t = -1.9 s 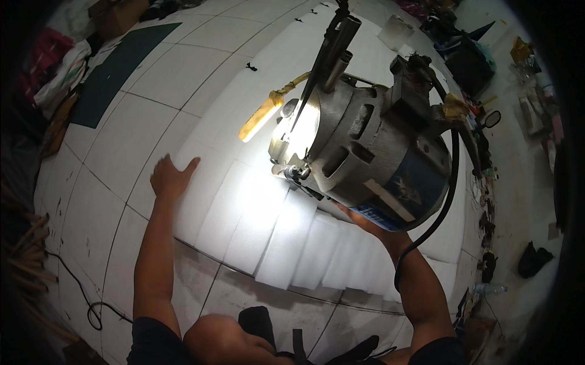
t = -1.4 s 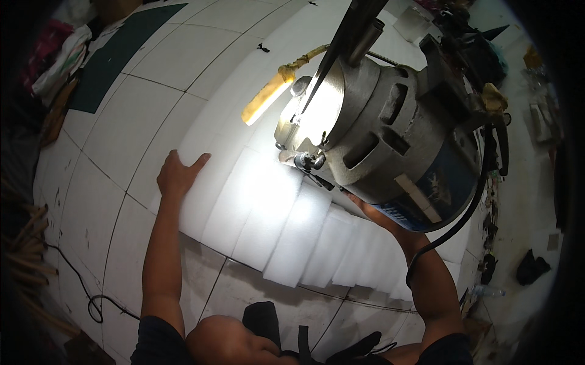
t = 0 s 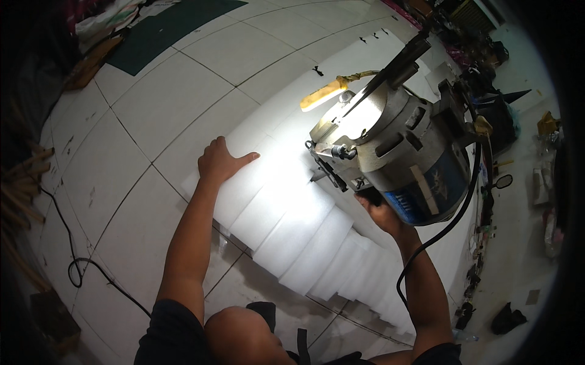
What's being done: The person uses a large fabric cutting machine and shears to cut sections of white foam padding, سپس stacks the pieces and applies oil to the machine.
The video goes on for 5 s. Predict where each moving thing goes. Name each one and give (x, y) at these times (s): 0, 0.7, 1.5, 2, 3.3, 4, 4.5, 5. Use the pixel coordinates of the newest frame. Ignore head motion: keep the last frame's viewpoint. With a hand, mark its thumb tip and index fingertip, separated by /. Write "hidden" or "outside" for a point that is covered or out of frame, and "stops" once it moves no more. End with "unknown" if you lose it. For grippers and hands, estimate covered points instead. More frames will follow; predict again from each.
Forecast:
fabric cutting machine: (398, 148) (396, 150) (397, 153) (392, 144) (381, 135) (370, 123) (353, 110) (349, 97)
left hand: (256, 160)/(223, 148) (254, 159)/(221, 147) (254, 164)/(223, 150) (262, 169)/(229, 152) (276, 180)/(242, 164) (282, 182)/(246, 169) stops
right hand: (357, 202)/(366, 186) (360, 201)/(365, 188) (353, 200)/(360, 189) (350, 193)/(355, 184) (340, 176)/(349, 166) (330, 169)/(343, 155) (324, 153)/(335, 143) (313, 143)/(317, 130)

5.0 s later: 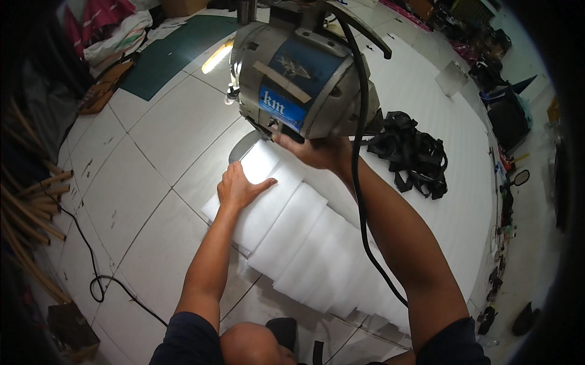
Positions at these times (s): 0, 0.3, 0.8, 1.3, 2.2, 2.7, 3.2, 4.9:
black power cord: (356, 169) (356, 169) (355, 251) (457, 253) (271, 248) (266, 269) stops
long tangled black fabric strip: (411, 153) (411, 153) (411, 153) (411, 153) (411, 153) (407, 154) (419, 158) (453, 200)
left hand: (273, 183)/(241, 173) (270, 184)/(238, 174) (269, 179)/(240, 170) (255, 175)/(231, 165) (250, 166)/(222, 154) (193, 163)/(187, 157) (271, 183)/(275, 170) (400, 151)/(394, 146)
right hand: (283, 132)/(287, 121) (268, 129)/(280, 117) (400, 331)/(405, 311) (471, 331)/(470, 334) (349, 336)/(355, 321) (355, 164)/(350, 154) (376, 170)/(371, 169) (499, 289)/(496, 288)

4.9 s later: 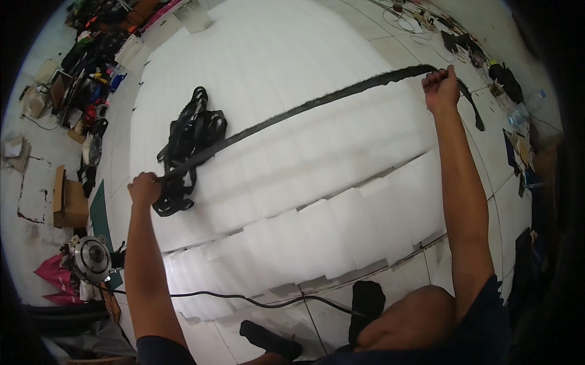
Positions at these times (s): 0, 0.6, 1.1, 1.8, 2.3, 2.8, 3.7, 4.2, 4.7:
long tangled black fabric strip: (197, 146) (182, 155) (186, 161) (167, 167) (164, 174) (160, 185) stops
white foam block: hidden hidden hidden hidden (441, 184) (441, 184) (442, 174) (451, 178) (457, 140)
left hand: (154, 180)/(152, 181) (119, 198)/(124, 195) (162, 198)/(166, 195) (100, 189)/(104, 184) (163, 190)/(154, 176) (200, 190)/(197, 184) (234, 213)/(231, 205) (235, 211)/(233, 205) (329, 220)/(317, 185)
right hand: (444, 62)/(436, 69) (394, 74)/(390, 84) (397, 82)/(402, 93) (432, 87)/(426, 92) (391, 102)/(394, 109) (423, 108)/(426, 127) (445, 171)/(442, 177) (454, 177)/(450, 180) (481, 157)/(465, 140)

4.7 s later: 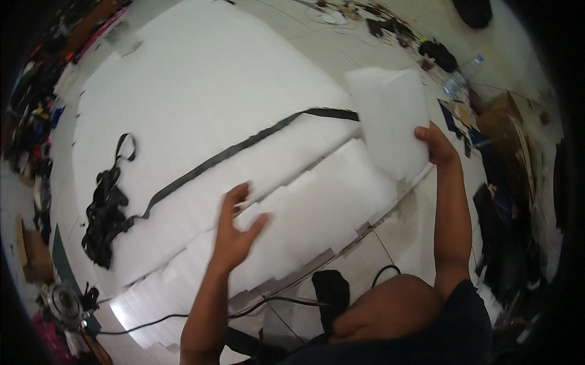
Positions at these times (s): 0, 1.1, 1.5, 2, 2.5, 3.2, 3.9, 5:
white foam block: (391, 119) (167, 183) (166, 182) (167, 182) (169, 180) (168, 181) (164, 185) (164, 185)
white foam block: (367, 176) (367, 176) (366, 175) (397, 161) (207, 150) (193, 169) stops
white foam block: hidden (346, 190) (346, 190) (346, 190) (346, 190) (346, 190) (344, 189) (232, 139)
left hand: (265, 218)/(247, 186) (162, 189)/(171, 186) (156, 188)/(166, 185) (158, 189)/(167, 186) (163, 187)/(171, 185) (154, 188)/(161, 181) (335, 244)/(325, 212) (168, 202)/(149, 192)
right hand: (416, 129)/(398, 116) (383, 163)/(378, 165) (365, 170)/(360, 170) (407, 161)/(400, 155) (199, 139)/(212, 146) (234, 144)/(253, 118) (344, 192)/(345, 186) (223, 137)/(239, 141)

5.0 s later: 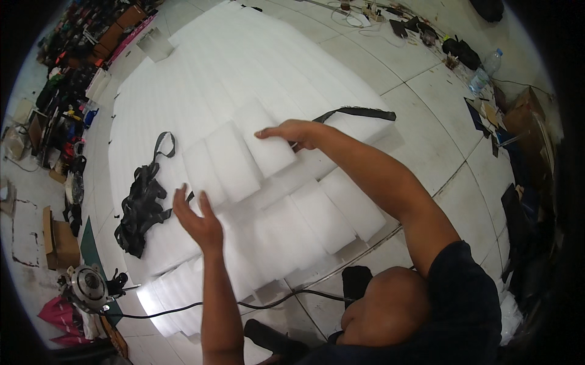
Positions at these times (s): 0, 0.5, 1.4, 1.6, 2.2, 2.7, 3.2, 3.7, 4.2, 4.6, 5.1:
white foam block: (353, 203) (353, 203) (380, 175) (341, 126) (283, 120) (267, 129) stops
white foam block: (323, 217) (323, 217) (323, 217) (323, 217) (323, 217) (323, 217) (316, 218) (281, 224) (157, 183) (184, 172) (178, 176)
white foam block: hidden hidden hidden hidden hidden hidden (293, 230) (293, 230) (293, 230) (296, 229) (321, 229)
left hand: (204, 195)/(186, 186) (219, 229)/(200, 220) (324, 235)/(310, 214) (326, 235)/(312, 213) (325, 234)/(311, 213) (292, 241)/(274, 224) (294, 239)/(277, 226) (336, 254)/(272, 215) (146, 195)/(160, 187) (183, 176)/(194, 176) (174, 179)/(182, 177)
right hand: (257, 136)/(272, 142) (323, 142)/(332, 119) (399, 186)/(386, 169) (350, 130)/(342, 127) (280, 124)/(296, 128) (345, 151)/(351, 159) (327, 220)/(329, 212) (331, 239)/(317, 203) (306, 229)/(320, 203) (295, 234)/(310, 218) (326, 238)/(325, 219)

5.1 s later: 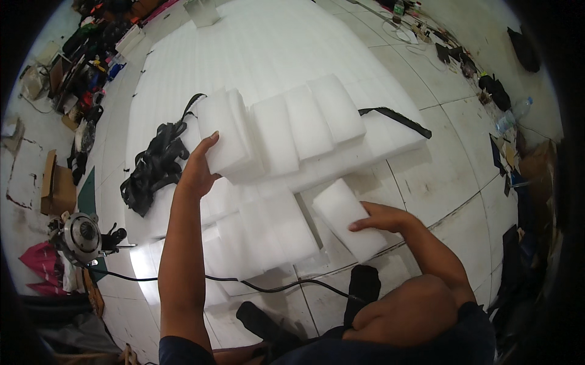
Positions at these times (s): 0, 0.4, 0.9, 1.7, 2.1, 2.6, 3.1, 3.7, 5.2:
white foam block: (350, 220) (307, 103) (260, 117) stops
white foam block: (291, 225) (291, 225) (291, 225) (290, 224) (334, 225) (315, 95) (302, 104) stops
white foam block: (261, 236) (261, 236) (261, 236) (261, 236) (261, 236) (261, 236) (261, 236) (261, 236) (323, 232)
left hand: (217, 135)/(220, 136) (217, 131)/(225, 131) (218, 131)/(230, 132) (214, 123)/(227, 125) (210, 123)/(225, 122) (218, 127)/(227, 126) (217, 123)/(228, 122) (217, 121)/(228, 123) (321, 257)/(320, 228)
right hand: (353, 230)/(350, 213) (306, 100)/(306, 108) (248, 120)/(267, 103) (288, 230)/(305, 221) (342, 242)/(340, 215) (316, 102)/(331, 93) (298, 105)/(325, 82) (274, 188)/(277, 174) (332, 253)/(325, 215)

